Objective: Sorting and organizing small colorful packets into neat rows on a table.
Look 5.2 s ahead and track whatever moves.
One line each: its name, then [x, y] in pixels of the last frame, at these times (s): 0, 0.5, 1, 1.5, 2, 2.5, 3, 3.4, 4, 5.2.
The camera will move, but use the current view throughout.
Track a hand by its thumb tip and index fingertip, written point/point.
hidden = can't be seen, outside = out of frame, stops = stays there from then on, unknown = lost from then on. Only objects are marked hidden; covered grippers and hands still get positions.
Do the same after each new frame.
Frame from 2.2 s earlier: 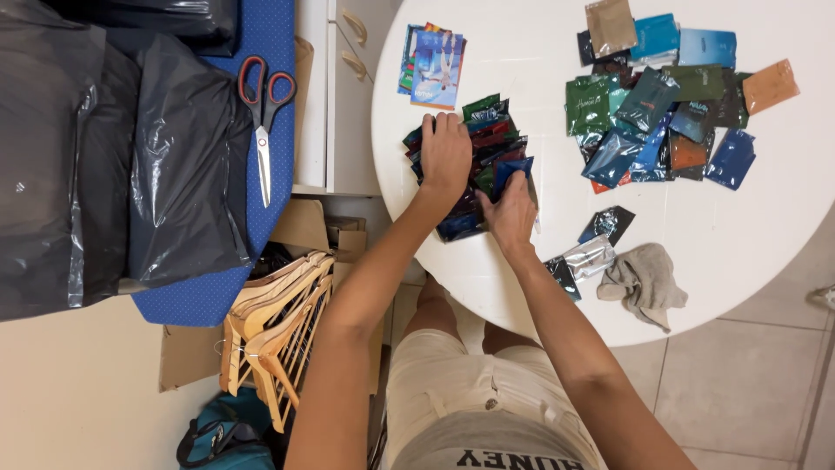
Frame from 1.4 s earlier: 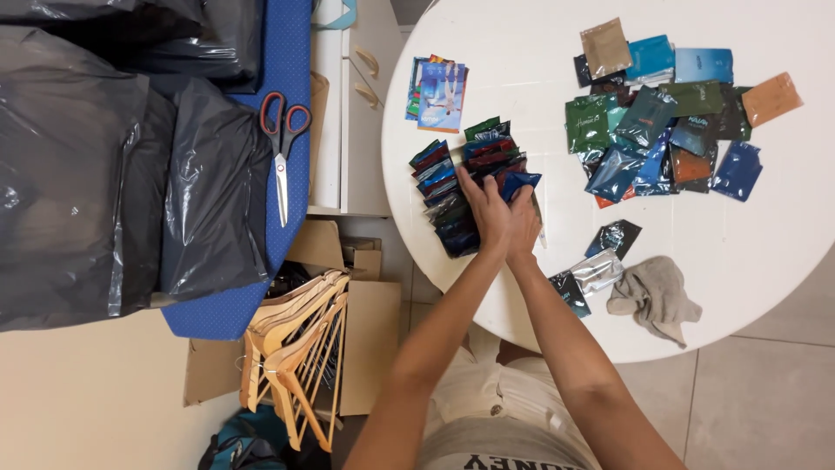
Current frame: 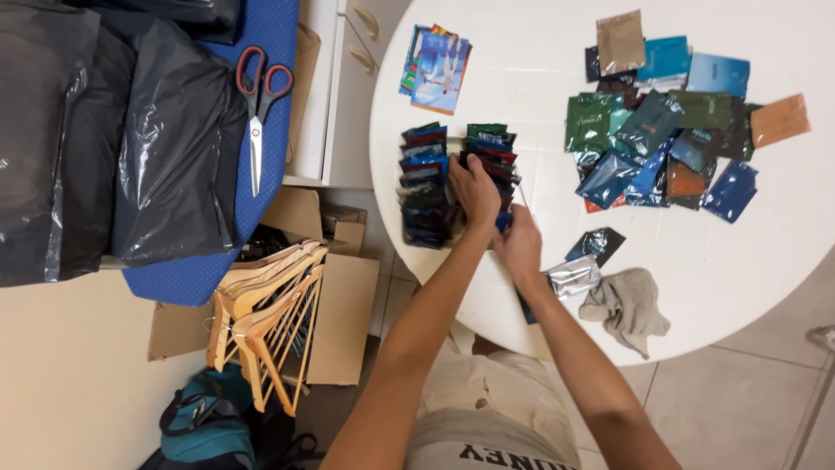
row of upright foil packets: [492, 167] [487, 174] [483, 173] [487, 170] [481, 165] [485, 164] [483, 163] [471, 161] [480, 159] [492, 163]
left hand: [469, 157]/[452, 156] [457, 162]/[448, 163] [456, 162]/[446, 154] [457, 169]/[447, 150] [452, 161]/[449, 143] [459, 164]/[447, 139] [446, 164]/[439, 144] [445, 176]/[442, 148] [448, 175]/[444, 146] [465, 169]/[456, 142]
right hand: [490, 224]/[511, 207] [480, 219]/[511, 179] [480, 229]/[512, 164] [484, 217]/[513, 179] [471, 206]/[507, 146] [482, 209]/[517, 157] [474, 214]/[515, 164] [457, 163]/[475, 110] [485, 153]/[502, 98] [485, 209]/[518, 162]

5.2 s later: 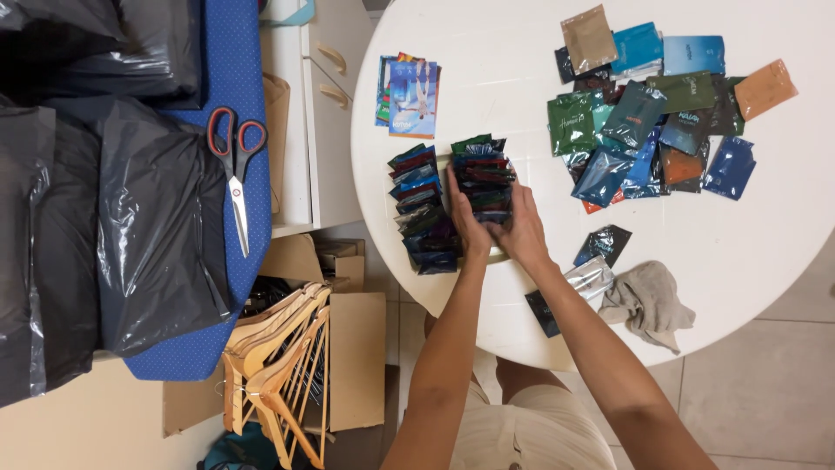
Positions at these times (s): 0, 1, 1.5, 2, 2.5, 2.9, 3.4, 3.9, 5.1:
dark teal foil packet: [634, 115] [634, 115] [634, 115] [634, 115] [634, 115] [634, 115] [645, 108] [513, 244] [488, 238]
left hand: [458, 192]/[444, 166] [452, 188]/[441, 152] [464, 270]/[474, 258] [454, 267]/[461, 247] [463, 262]/[461, 249] [472, 256]/[464, 246] [478, 238]/[476, 236] [473, 239]/[473, 240] [492, 261]/[460, 239]
right hand: [485, 228]/[510, 175] [478, 224]/[520, 171] [483, 225]/[525, 179] [483, 226]/[520, 187] [482, 231]/[514, 195] [590, 182]/[614, 163] [624, 124]/[649, 120] [527, 242]/[527, 229] [587, 206]/[620, 161]

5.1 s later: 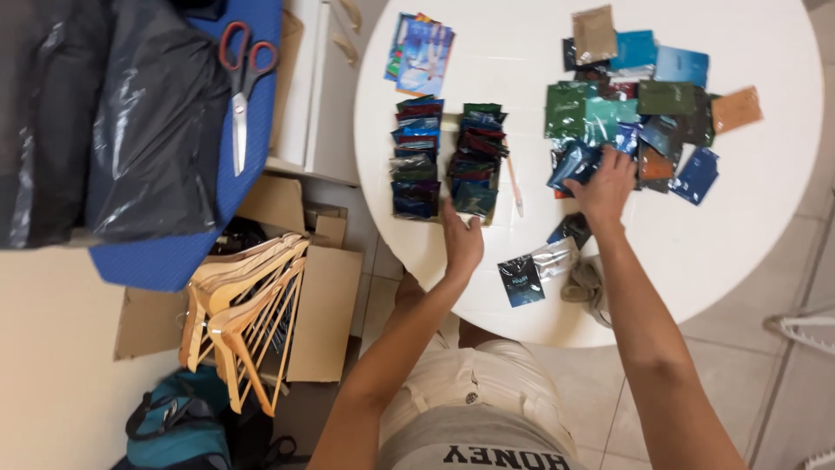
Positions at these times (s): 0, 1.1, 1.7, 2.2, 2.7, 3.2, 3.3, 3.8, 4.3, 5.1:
glossy steel-blue foil packet: [574, 164] [466, 190] [468, 199] [468, 199] hidden hidden hidden hidden hidden hidden
red-orange and black foil packet: [562, 192] [562, 192] [568, 170] [500, 206] [474, 211] [474, 211] [474, 211] [474, 211] [474, 211] hidden
blue-grey and black foil packet: [660, 134] [660, 134] [660, 134] [660, 134] [660, 134] [660, 134] [660, 134] [669, 136] [498, 273] [463, 210]
left hand: [476, 221]/[449, 198] [460, 209]/[443, 192] [467, 271]/[459, 240] [465, 247]/[462, 225] [479, 237]/[474, 229] [488, 237]/[480, 229] [485, 237]/[476, 228] [496, 273]/[496, 266] [478, 283]/[480, 275] [448, 278]/[433, 251]
right hand: [569, 186]/[605, 146] [473, 199]/[485, 189] [567, 190]/[597, 173] [496, 215]/[506, 210] [512, 225]/[523, 219] [666, 168]/[684, 172] [658, 157]/[682, 161] [680, 147]/[687, 154] [499, 287]/[513, 256] [465, 218]/[478, 197]

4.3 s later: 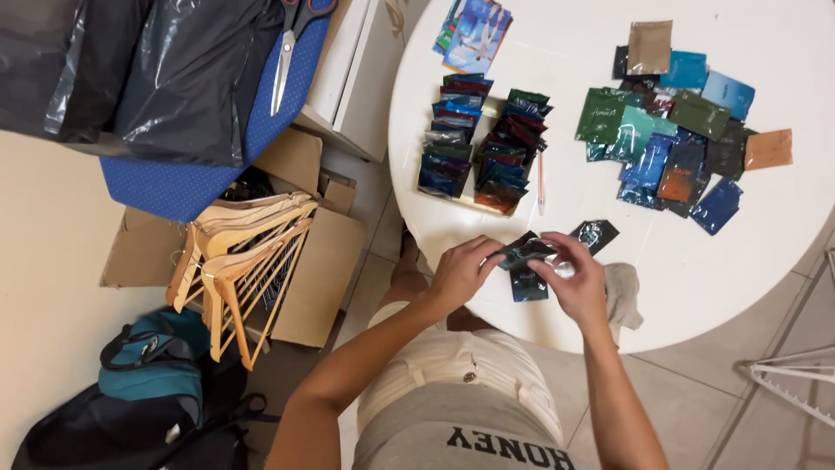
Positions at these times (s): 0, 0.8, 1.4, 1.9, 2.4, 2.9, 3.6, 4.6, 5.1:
blue-grey and black foil packet: [526, 251] [499, 183] hidden hidden hidden hidden hidden hidden hidden
teal-green foil packet: [634, 133] [634, 133] [634, 133] [634, 133] [634, 133] [634, 133] [641, 134] [507, 189] hidden
left hand: [503, 258]/[506, 251] [473, 248]/[462, 219] [498, 173]/[478, 143] [506, 186]/[482, 158] [495, 186]/[477, 159] [505, 173]/[497, 148] [504, 157]/[486, 139] [493, 148]/[491, 139] [494, 134]/[498, 116]
right hand: [524, 265]/[543, 237] [499, 192]/[518, 173] [491, 134]/[494, 137] [488, 147]/[490, 148] [535, 137]/[513, 118] [664, 158]/[658, 145] [639, 128]/[652, 119] [511, 205]/[507, 203] [556, 143]/[554, 123]

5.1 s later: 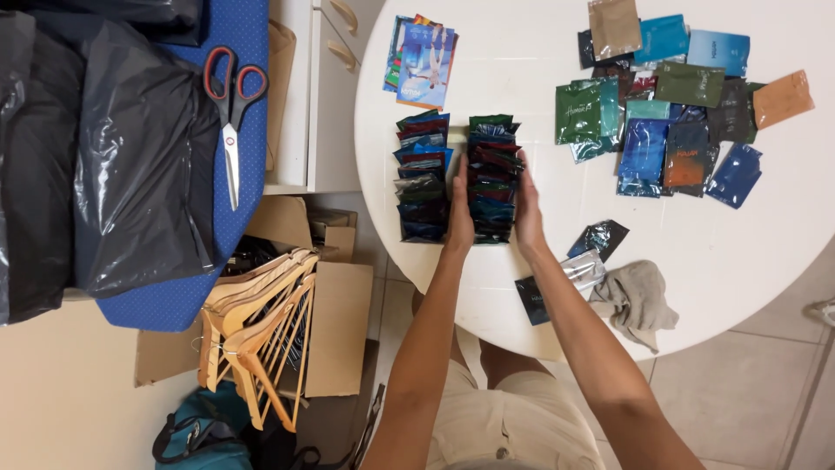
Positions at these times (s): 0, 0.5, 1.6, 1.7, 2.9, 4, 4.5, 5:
dark green foil packet: [578, 114] [584, 107] [484, 236] [486, 239] [489, 244] hidden hidden hidden
royal blue foil packet: [643, 150] [643, 150] [643, 150] [643, 150] [643, 150] [538, 125] [451, 135] [457, 150]
left hand: [459, 177]/[462, 152] [467, 179]/[456, 150] [460, 275]/[451, 249] [465, 268]/[458, 244] [490, 257]/[463, 219] [479, 218]/[455, 180] [466, 190]/[465, 173] [447, 193]/[452, 174]
right hand: [527, 174]/[522, 148] [591, 107]/[616, 98] [497, 239]/[496, 233] [504, 238]/[501, 234] [501, 257]/[503, 227] [571, 107]/[557, 104] [465, 128]/[456, 134] [461, 140]/[452, 144]

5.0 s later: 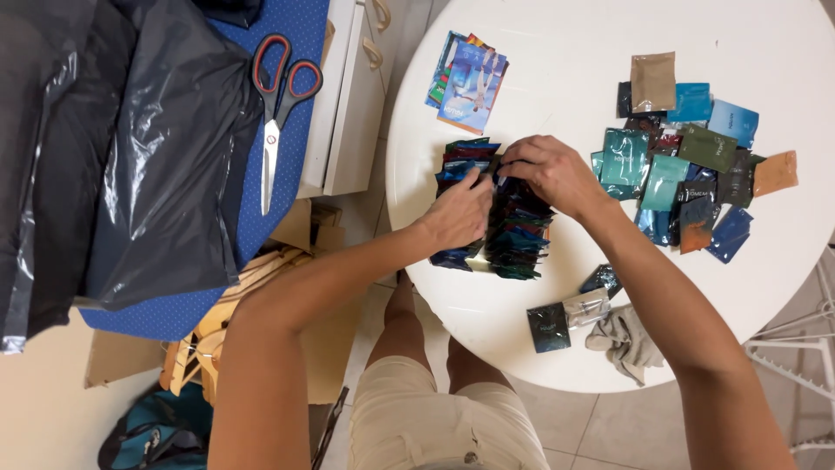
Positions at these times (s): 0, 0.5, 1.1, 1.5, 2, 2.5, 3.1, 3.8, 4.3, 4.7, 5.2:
teal foil packet with lettering: [625, 157] [625, 157] [629, 144] [638, 136] [502, 163] [501, 178] hidden hidden hidden hidden hidden
orange and black foil packet: hidden hidden hidden hidden [644, 133] [644, 133] [650, 131] [582, 192] [517, 183] hidden hidden
left hand: [484, 218]/[486, 198] [452, 208]/[470, 190] [504, 177]/[483, 177] [490, 172]/[483, 177] [493, 173]/[486, 171] [501, 189]/[489, 177] [515, 176]/[498, 167] [504, 172]/[493, 169] [502, 171]/[490, 169] [506, 173]/[495, 170] [526, 199]/[498, 184]
right hand: [515, 171]/[506, 174] [498, 162]/[491, 155] [622, 163]/[661, 131] [626, 146]/[652, 109] [517, 157]/[524, 133] [657, 174]/[667, 168] [639, 137]/[668, 136] [600, 185]/[614, 182] [523, 182]/[541, 172] [620, 241]/[631, 232] [666, 97]/[688, 106]

